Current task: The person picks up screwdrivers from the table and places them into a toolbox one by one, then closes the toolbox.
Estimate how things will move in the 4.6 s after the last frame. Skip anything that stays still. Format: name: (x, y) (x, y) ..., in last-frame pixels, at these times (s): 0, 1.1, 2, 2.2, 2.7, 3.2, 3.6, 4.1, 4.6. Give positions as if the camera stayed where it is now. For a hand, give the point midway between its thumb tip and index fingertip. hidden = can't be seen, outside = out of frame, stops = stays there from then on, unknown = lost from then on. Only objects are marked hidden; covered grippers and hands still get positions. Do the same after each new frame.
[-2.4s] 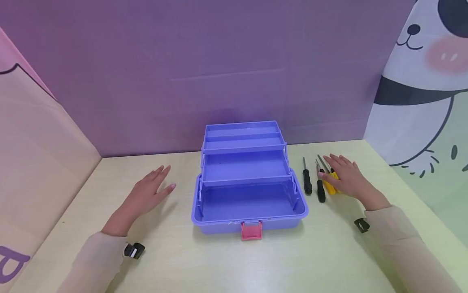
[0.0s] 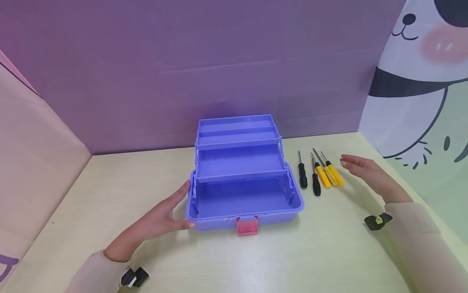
right hand: (331, 159) (326, 169) (326, 172) (325, 173) (325, 174) (326, 173) stops

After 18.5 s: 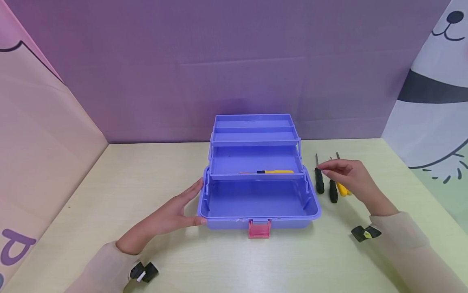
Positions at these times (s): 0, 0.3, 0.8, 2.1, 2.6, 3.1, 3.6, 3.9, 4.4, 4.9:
right hand: (312, 169) (321, 166) (330, 164) (339, 170) (336, 173) (337, 175) (338, 180) stops

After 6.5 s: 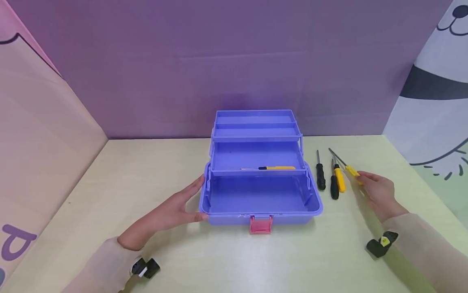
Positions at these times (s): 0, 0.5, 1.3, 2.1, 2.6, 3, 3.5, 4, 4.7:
all-yellow screwdriver with long shaft: (347, 167) (348, 164) (347, 159) (344, 154) (344, 149) (343, 148) (344, 149) (344, 148) (337, 148)
right hand: (347, 172) (349, 171) (346, 165) (345, 161) (345, 155) (346, 155) (347, 155) (348, 154) (343, 153)

